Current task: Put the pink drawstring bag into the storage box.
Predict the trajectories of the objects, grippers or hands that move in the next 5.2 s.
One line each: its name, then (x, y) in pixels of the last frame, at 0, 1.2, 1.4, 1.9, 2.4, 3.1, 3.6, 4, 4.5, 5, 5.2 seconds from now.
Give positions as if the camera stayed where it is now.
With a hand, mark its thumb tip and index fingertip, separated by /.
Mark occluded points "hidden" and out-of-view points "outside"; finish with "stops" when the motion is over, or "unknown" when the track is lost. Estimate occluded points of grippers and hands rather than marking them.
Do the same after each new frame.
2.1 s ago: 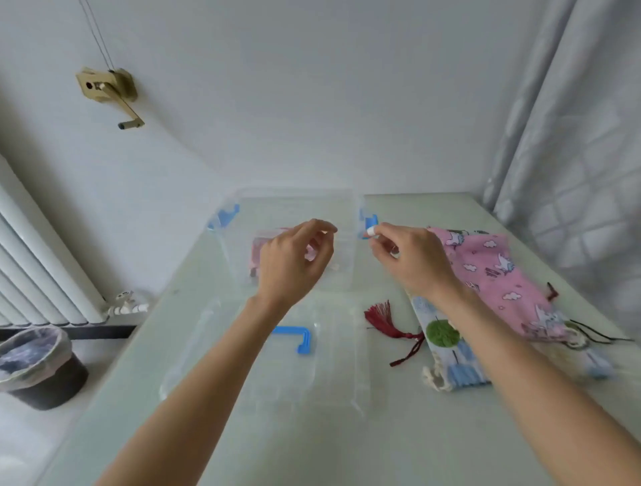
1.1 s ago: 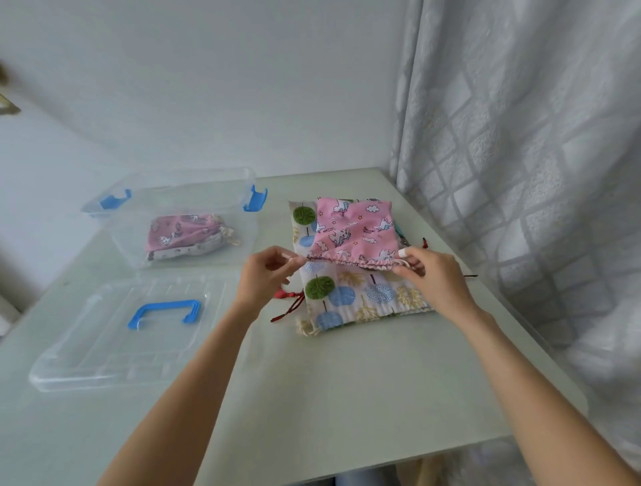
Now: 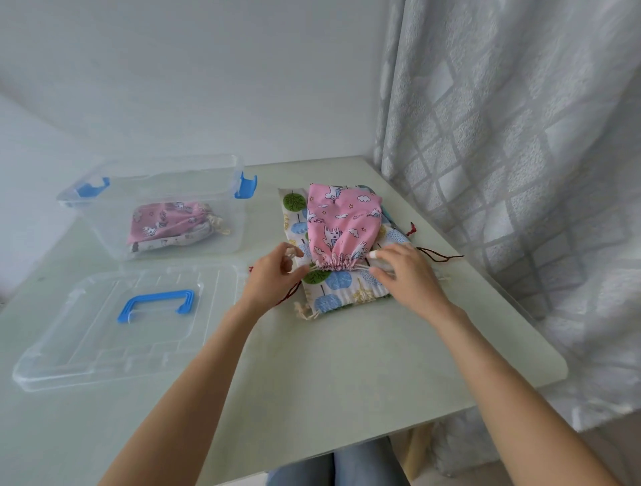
pink unicorn drawstring bag: (343, 223) (343, 224) (344, 223) (342, 217) (342, 211) (344, 208) (340, 215) (345, 216) (345, 218) (343, 233) (346, 235)
left hand: (306, 263)/(299, 257) (305, 273)/(304, 272) (296, 274)/(298, 268) (298, 288)/(300, 287) (304, 246)/(309, 247) (349, 251)/(349, 240) (345, 258)/(351, 255) (331, 239)/(339, 238) (333, 250)/(330, 258) (301, 280)/(301, 282) (316, 273)/(316, 268)
right hand: (371, 268)/(374, 257) (367, 292)/(381, 311) (378, 283)/(361, 274) (329, 265)/(334, 268) (322, 251)/(324, 253) (353, 251)/(348, 237) (351, 249)/(352, 243) (355, 251)/(358, 247) (356, 258)/(351, 247) (396, 286)/(375, 272) (383, 270)/(376, 265)

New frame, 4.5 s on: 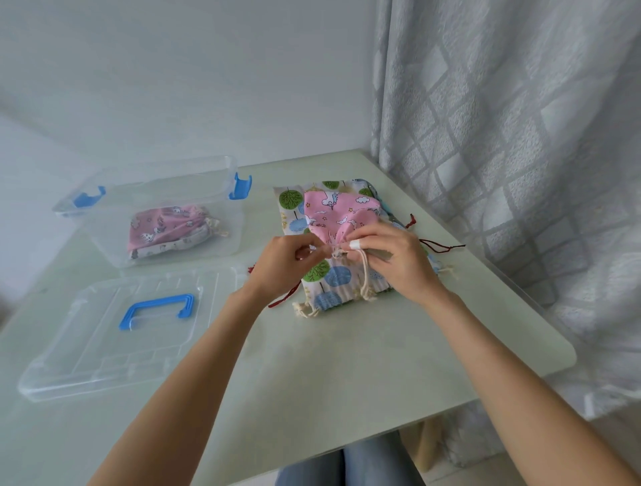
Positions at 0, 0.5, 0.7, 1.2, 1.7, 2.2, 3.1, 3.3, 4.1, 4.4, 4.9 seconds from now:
pink unicorn drawstring bag: (340, 213) (340, 229) (342, 231) (340, 230) (337, 225) (335, 218) (334, 224) stops
left hand: (328, 246)/(326, 255) (299, 278)/(299, 280) (313, 271)/(314, 265) (330, 272)/(325, 276) (336, 291)/(336, 291) (316, 260)/(325, 254) (329, 273)/(325, 251) (328, 272)/(321, 263) (333, 263)/(327, 253) (326, 265)/(324, 257) (324, 262)/(322, 257)
right hand: (352, 253)/(347, 242) (396, 280)/(373, 266) (380, 264)/(374, 259) (375, 273)/(379, 278) (341, 259)/(339, 271) (326, 254)/(322, 251) (321, 255)/(326, 261) (330, 256)/(329, 264) (333, 248)/(325, 257) (328, 266)/(328, 261) (337, 259)/(334, 253)

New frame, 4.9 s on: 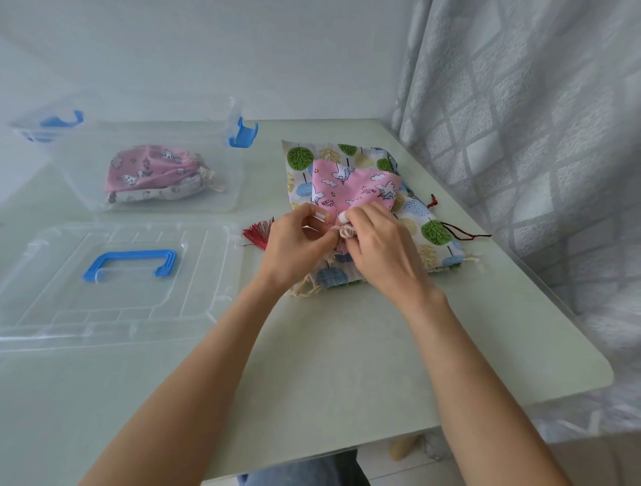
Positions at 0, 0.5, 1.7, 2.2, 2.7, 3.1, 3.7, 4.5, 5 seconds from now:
pink unicorn drawstring bag: (354, 189) (350, 190) (350, 200) (350, 197) (353, 192) (363, 199) (320, 173) (136, 149) (148, 168)
left hand: (334, 233)/(333, 225) (332, 232)/(343, 221) (300, 237)/(307, 237) (304, 232)/(306, 237) (316, 174)/(321, 164) (358, 164)/(360, 141) (304, 141)/(312, 121) (92, 89)/(95, 89) (240, 151)/(253, 153)
right hand: (350, 232)/(347, 223) (340, 229)/(346, 219) (357, 257)/(369, 255) (373, 251)/(375, 251) (336, 269)/(332, 211) (387, 216)/(391, 198) (361, 162)/(350, 137) (194, 105)/(161, 112) (294, 159)/(280, 159)

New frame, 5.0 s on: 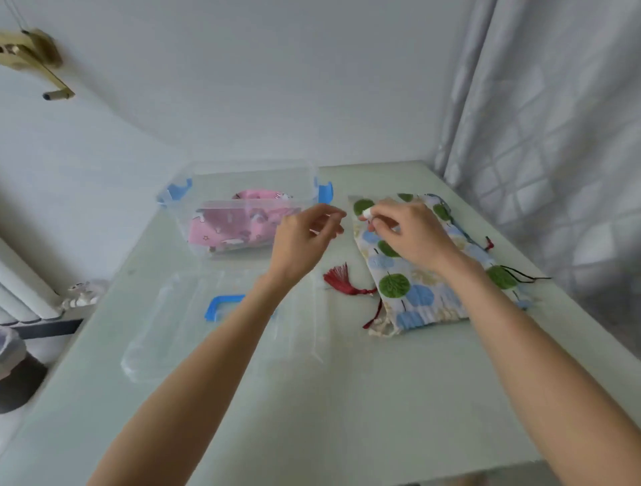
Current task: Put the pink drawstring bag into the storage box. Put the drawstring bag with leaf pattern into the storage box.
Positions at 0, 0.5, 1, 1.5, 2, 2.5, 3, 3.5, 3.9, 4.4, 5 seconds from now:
leaf-pattern drawstring bag: (421, 271) (421, 271) (430, 253) (424, 241) (420, 232) (403, 251) (403, 250) (401, 247) (396, 246) (398, 240) (403, 236)
left hand: (336, 215)/(345, 216) (402, 325)/(395, 299) (390, 325)/(390, 306) (332, 282)/(336, 281) (326, 248)/(339, 264) (354, 282)/(346, 290) (364, 299)/(353, 295) (348, 298)/(340, 297) (301, 272)/(317, 261) (326, 234)/(333, 221) (370, 273)/(371, 269)
right hand: (375, 218)/(361, 218) (511, 314)/(487, 282) (530, 311)/(527, 301) (523, 300)/(523, 303) (483, 247)/(485, 265) (450, 292)/(455, 306) (440, 301)/(455, 317) (451, 301)/(466, 320) (435, 256)/(420, 247) (318, 271)/(318, 275) (381, 258)/(378, 242)

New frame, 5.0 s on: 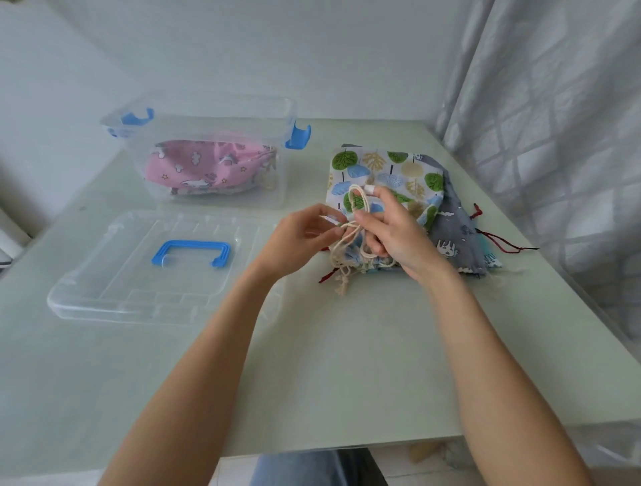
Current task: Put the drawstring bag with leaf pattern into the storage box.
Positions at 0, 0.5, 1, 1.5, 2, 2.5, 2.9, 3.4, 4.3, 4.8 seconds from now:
leaf-pattern drawstring bag: (386, 192) (387, 187) (386, 187) (383, 192) (389, 197) (384, 208) (386, 201) (383, 197) (390, 193) (390, 189)
left hand: (342, 228)/(344, 225) (354, 239)/(356, 228) (350, 236)/(356, 232) (314, 199)/(320, 207) (298, 218)/(301, 224) (348, 267)/(334, 262) (343, 243)/(338, 246) (342, 247)/(336, 251) (340, 255)/(367, 229) (353, 236)/(353, 229)
right hand: (356, 212)/(355, 195) (369, 220)/(364, 191) (356, 224)/(357, 197) (381, 203)/(377, 191) (453, 226)/(451, 228) (381, 279)/(390, 264) (400, 250)/(403, 265) (389, 253)/(397, 271) (356, 241)/(356, 246) (362, 228)/(356, 242)

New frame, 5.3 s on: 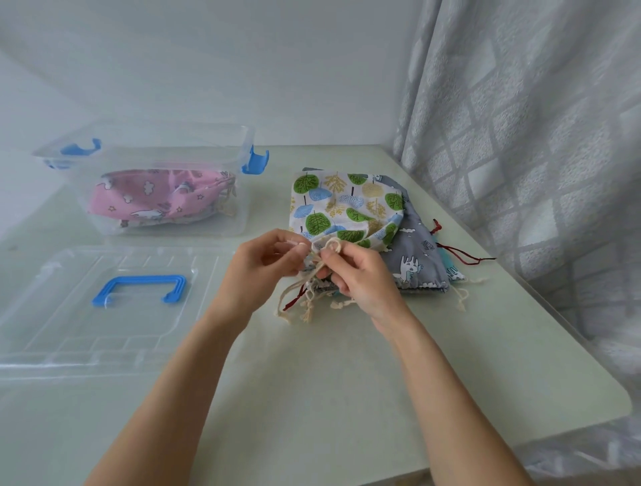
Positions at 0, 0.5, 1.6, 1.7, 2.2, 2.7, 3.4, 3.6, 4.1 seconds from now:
left hand: (306, 249)/(309, 248) (333, 276)/(335, 261) (335, 266)/(327, 270) (328, 265)/(322, 266) (323, 255)/(341, 246) (328, 263)/(325, 259) (282, 237)/(291, 237) (281, 244)/(292, 251) (306, 249)/(307, 258)
right hand: (323, 250)/(321, 266) (336, 253)/(334, 262) (335, 257)/(343, 256) (333, 263)/(339, 257) (339, 256)/(343, 259) (339, 262)/(347, 259) (355, 260)/(357, 254) (361, 259)/(356, 252) (355, 261)/(359, 255)

